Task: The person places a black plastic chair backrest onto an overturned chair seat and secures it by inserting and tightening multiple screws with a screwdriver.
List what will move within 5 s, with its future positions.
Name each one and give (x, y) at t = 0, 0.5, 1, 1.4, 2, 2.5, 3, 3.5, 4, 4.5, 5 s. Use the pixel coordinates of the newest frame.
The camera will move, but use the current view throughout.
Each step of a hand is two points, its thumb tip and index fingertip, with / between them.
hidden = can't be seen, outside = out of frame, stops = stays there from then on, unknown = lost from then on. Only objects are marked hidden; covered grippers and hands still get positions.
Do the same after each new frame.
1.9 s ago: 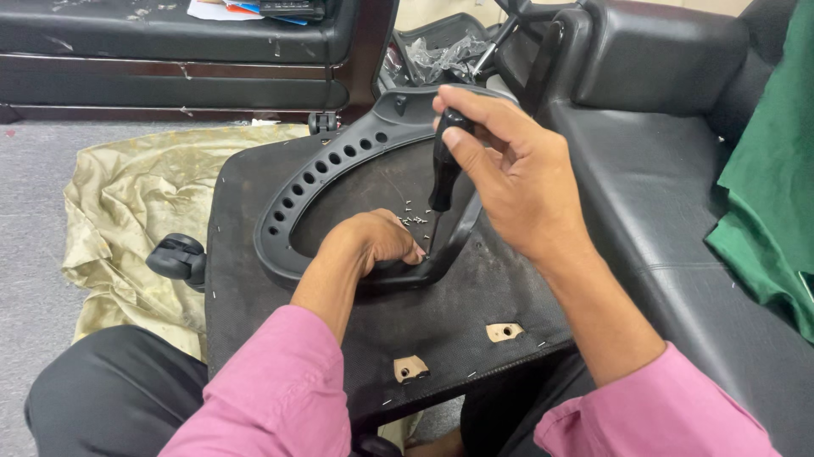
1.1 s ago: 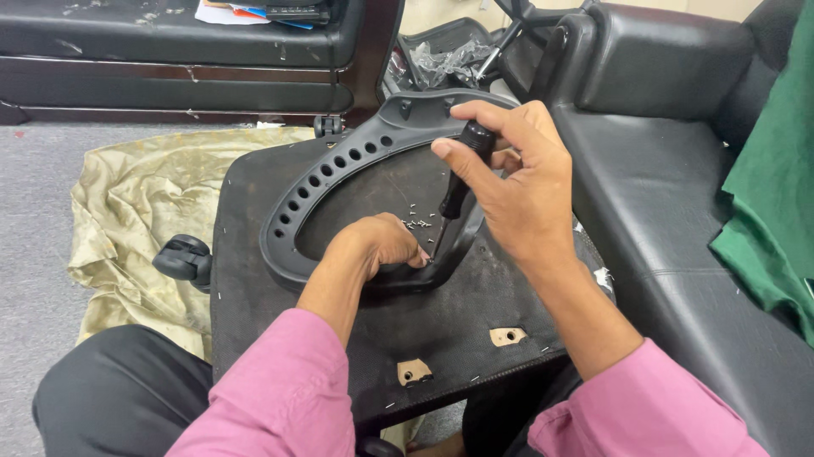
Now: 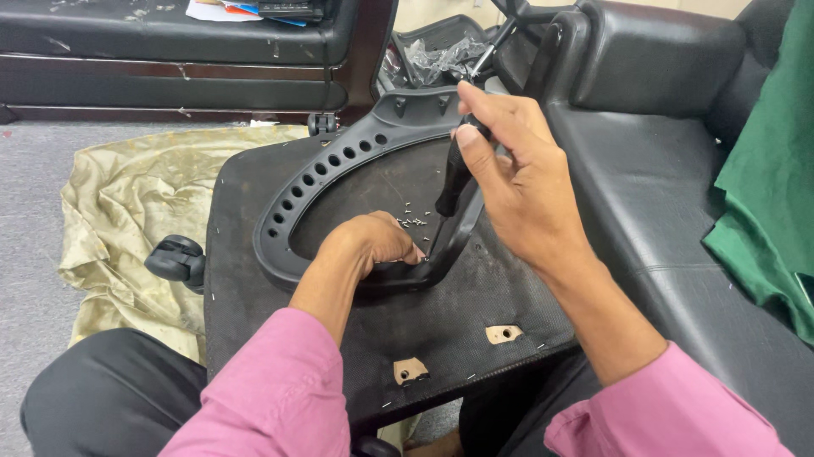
right hand: (460, 138)/(459, 99) (467, 149)/(469, 105) (460, 146)/(470, 105) (456, 155)/(474, 120) (461, 151)/(476, 114) (452, 158)/(472, 120) (454, 164)/(484, 118) (449, 162)/(470, 112) (450, 175)/(467, 122) (445, 171)/(474, 115) (441, 174)/(465, 110)

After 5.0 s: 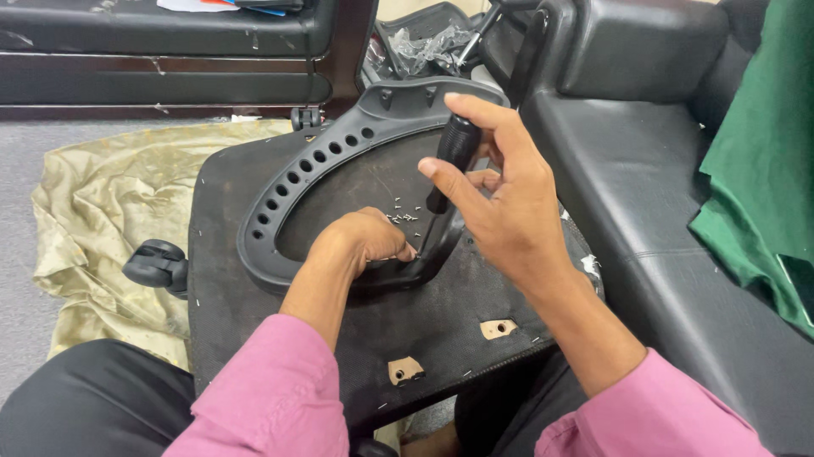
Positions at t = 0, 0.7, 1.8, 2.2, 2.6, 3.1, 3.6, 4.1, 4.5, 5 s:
black-handled screwdriver: (444, 184) (451, 188) (438, 180) (450, 180) (447, 183) (451, 180) (442, 176) (436, 176) (455, 165) (450, 164)
small silver screw: (417, 258) (415, 257) (414, 257) (417, 256) (413, 257) (415, 257) (417, 257) (417, 257) (436, 238) (436, 238)
left hand: (411, 255)/(395, 247) (407, 257)/(405, 249) (400, 260)/(411, 251) (405, 260)/(414, 252) (404, 260)/(412, 252) (403, 260)/(411, 254) (403, 259)/(411, 254) (404, 260)/(412, 256) (403, 259)/(410, 252) (390, 259)/(386, 232)
right hand: (428, 167)/(451, 100) (432, 174)/(460, 104) (421, 146)/(444, 83) (434, 145)/(472, 90) (431, 150)/(466, 87) (432, 160)/(478, 95) (430, 164)/(470, 96) (423, 169)/(448, 86) (447, 153)/(482, 77) (444, 151)/(479, 89)

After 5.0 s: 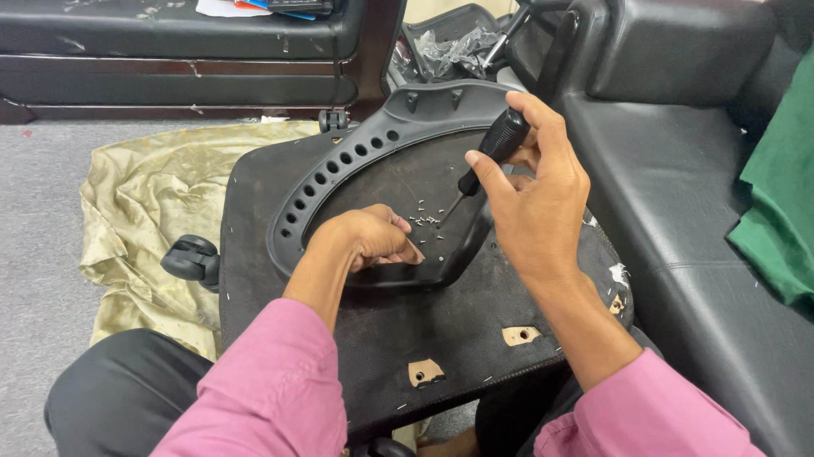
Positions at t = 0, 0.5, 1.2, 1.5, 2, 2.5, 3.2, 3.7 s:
black-handled screwdriver: (480, 168) (482, 168) (509, 141) (503, 144) (506, 144) (508, 148) (511, 157) (511, 157)
small silver screw: hidden (440, 232) (437, 209) (429, 209) (425, 209) (427, 212) (437, 223) (438, 223)
left hand: (414, 259)/(410, 233) (415, 261)/(411, 238) (438, 246)/(429, 222) (456, 230)/(424, 216) (434, 214)/(424, 207) (431, 217)/(427, 205) (435, 225)/(432, 218) (442, 230)/(438, 222)
right hand: (473, 155)/(512, 94) (474, 155)/(514, 92) (514, 118)/(575, 61) (510, 121)/(574, 58) (513, 121)/(577, 65) (513, 126)/(578, 66) (512, 134)/(567, 72) (513, 132)/(572, 71)

